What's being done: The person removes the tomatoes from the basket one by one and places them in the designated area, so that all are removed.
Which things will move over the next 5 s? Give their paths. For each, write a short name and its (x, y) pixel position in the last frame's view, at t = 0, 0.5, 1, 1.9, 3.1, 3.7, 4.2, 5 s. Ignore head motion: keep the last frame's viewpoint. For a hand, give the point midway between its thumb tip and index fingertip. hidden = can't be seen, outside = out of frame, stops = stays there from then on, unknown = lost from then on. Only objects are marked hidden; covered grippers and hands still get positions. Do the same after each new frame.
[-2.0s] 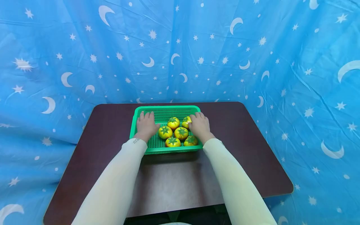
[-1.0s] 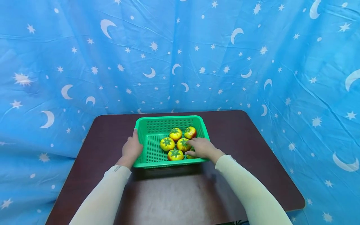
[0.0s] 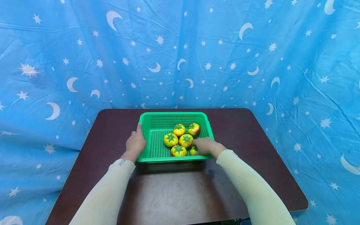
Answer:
yellow-red tomato: (196, 151) (195, 145) (200, 131) (218, 123) (220, 131) stops
right hand: (190, 152) (187, 145) (193, 130) (213, 121) (216, 130) (214, 132) (214, 132) (214, 123)

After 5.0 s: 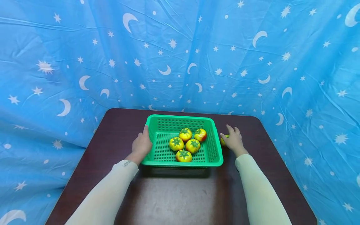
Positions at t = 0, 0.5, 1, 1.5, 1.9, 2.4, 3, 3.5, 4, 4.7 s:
right hand: (221, 130) (211, 118) (196, 116) (189, 122) (186, 125) (184, 130) (183, 134) (182, 138) (181, 142) (180, 136)

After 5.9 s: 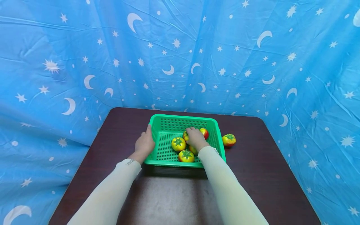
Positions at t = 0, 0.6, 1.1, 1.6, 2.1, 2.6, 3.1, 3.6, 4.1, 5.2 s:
yellow-red tomato: (188, 136) (189, 134) (190, 127) (197, 122) (208, 119) (218, 118) (228, 120) (238, 126) (241, 132) (241, 141)
right hand: (181, 136) (182, 133) (183, 128) (191, 122) (202, 118) (212, 117) (222, 120) (233, 125) (236, 131) (238, 141)

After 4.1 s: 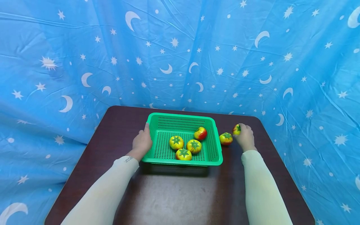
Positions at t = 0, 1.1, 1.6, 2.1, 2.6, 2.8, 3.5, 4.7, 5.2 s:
yellow-red tomato: (238, 131) (238, 140) (238, 141) stops
right hand: (233, 130) (235, 139) (234, 143) (233, 143) (233, 141) (235, 137) (211, 113) (176, 125) (171, 134)

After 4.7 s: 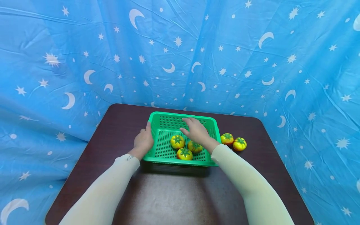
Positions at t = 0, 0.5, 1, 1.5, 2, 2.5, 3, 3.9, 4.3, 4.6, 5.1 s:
yellow-red tomato: (178, 142) (178, 142) (178, 142) (176, 142) (176, 143) (177, 143) (177, 142) (178, 136) (182, 131) (186, 128) (195, 126)
right hand: (177, 125) (172, 134) (169, 141) (168, 145) (168, 143) (170, 142) (170, 141) (171, 137) (175, 132) (179, 128) (188, 125)

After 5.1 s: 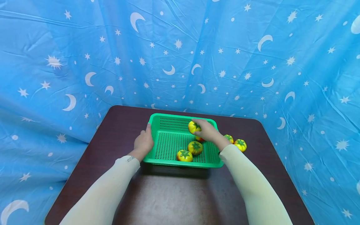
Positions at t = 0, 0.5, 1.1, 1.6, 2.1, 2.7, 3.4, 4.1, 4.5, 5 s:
yellow-red tomato: (195, 128) (203, 127) (209, 127) (216, 129) (221, 132) (226, 134) (227, 141) (228, 146) (227, 148) (226, 150)
right hand: (188, 126) (197, 126) (204, 126) (211, 128) (217, 131) (222, 133) (223, 140) (222, 145) (221, 148) (219, 149)

